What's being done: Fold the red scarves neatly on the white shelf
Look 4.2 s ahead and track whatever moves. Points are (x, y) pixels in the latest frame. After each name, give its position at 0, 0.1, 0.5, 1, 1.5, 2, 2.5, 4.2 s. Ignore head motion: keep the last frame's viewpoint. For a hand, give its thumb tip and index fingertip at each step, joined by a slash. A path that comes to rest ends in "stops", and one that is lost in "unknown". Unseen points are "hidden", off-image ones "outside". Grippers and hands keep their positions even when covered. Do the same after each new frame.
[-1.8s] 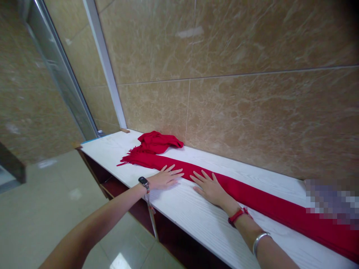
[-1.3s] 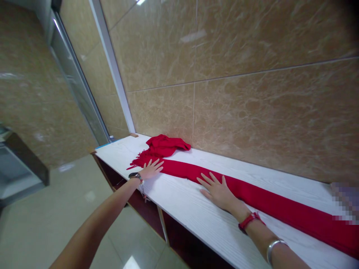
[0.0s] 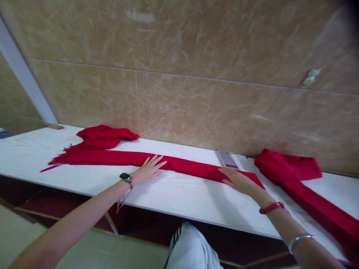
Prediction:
left hand: (162, 172)/(165, 163) (175, 174)/(178, 165) (188, 175)/(187, 165) (197, 176)/(199, 167) (202, 174)/(202, 166) (208, 167)/(212, 160) unknown
right hand: (223, 180)/(217, 171) (242, 187)/(231, 177) (258, 183)/(244, 176) (258, 180)/(243, 175) (268, 163)/(261, 160) (235, 183)/(232, 182) (234, 187)/(235, 184) unknown

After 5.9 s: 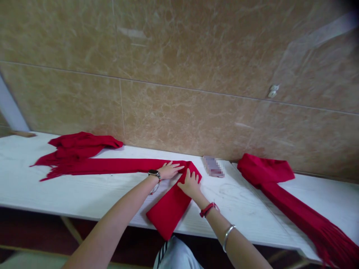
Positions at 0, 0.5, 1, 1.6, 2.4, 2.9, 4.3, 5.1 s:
left hand: (178, 172)/(184, 169) (185, 172)/(190, 170) (181, 170)/(183, 165) (174, 171)/(174, 174) (162, 189)/(162, 175) (110, 171)/(111, 162) (88, 167)/(90, 164) (79, 187)/(93, 181)
right hand: (179, 185)/(188, 170) (197, 179)/(199, 170) (185, 180)/(187, 177) unknown

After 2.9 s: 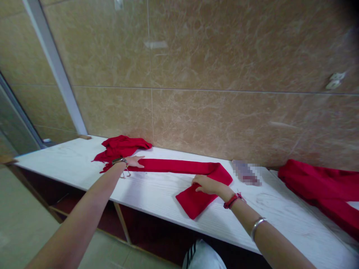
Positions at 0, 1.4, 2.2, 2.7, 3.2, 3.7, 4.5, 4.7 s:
red fringed scarf: (167, 165) (166, 170) (167, 169) (168, 170) (166, 169) (200, 182) (205, 183) (203, 180)
left hand: (145, 168)/(145, 160) (129, 163)/(130, 160) (124, 179)/(132, 175) (128, 172)/(131, 165) (140, 159)/(143, 154) (200, 167)/(204, 170) unknown
right hand: (196, 190)/(190, 186) (153, 175)/(150, 173) (152, 175)/(147, 174) (150, 180)/(146, 174) (201, 199)/(191, 194) (218, 193)/(209, 190) (210, 170)/(204, 169) (203, 168)/(200, 167)

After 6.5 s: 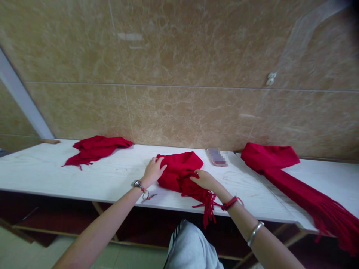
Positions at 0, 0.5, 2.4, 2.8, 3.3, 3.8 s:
red fringed scarf: (181, 173) (181, 174) (183, 183) stops
left hand: (166, 166)/(166, 160) (162, 163)/(162, 160) (184, 174)/(182, 166) (184, 176)/(185, 166) (183, 185)/(181, 166) (181, 205)/(188, 191)
right hand: (194, 177)/(192, 173) (196, 177)/(195, 175) (191, 164)/(194, 158) (192, 166)/(195, 161) (193, 174)/(190, 167) (193, 172)/(191, 166)

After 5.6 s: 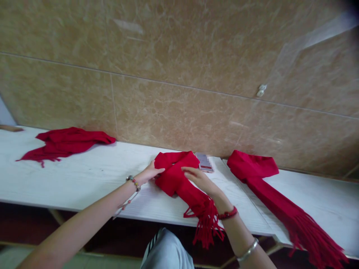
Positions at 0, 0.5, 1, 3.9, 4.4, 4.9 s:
red fringed scarf: (181, 182) (180, 180) (177, 183) (195, 182) (258, 165) (253, 167)
left hand: (167, 169)/(163, 162) (166, 171)/(160, 159) (159, 180)/(156, 161) (180, 164)/(178, 159) (240, 151)/(237, 149) (237, 150)/(235, 149)
right hand: (185, 173)/(180, 168) (179, 168)/(172, 164) (179, 168)/(176, 166) (222, 160)/(222, 154) unknown

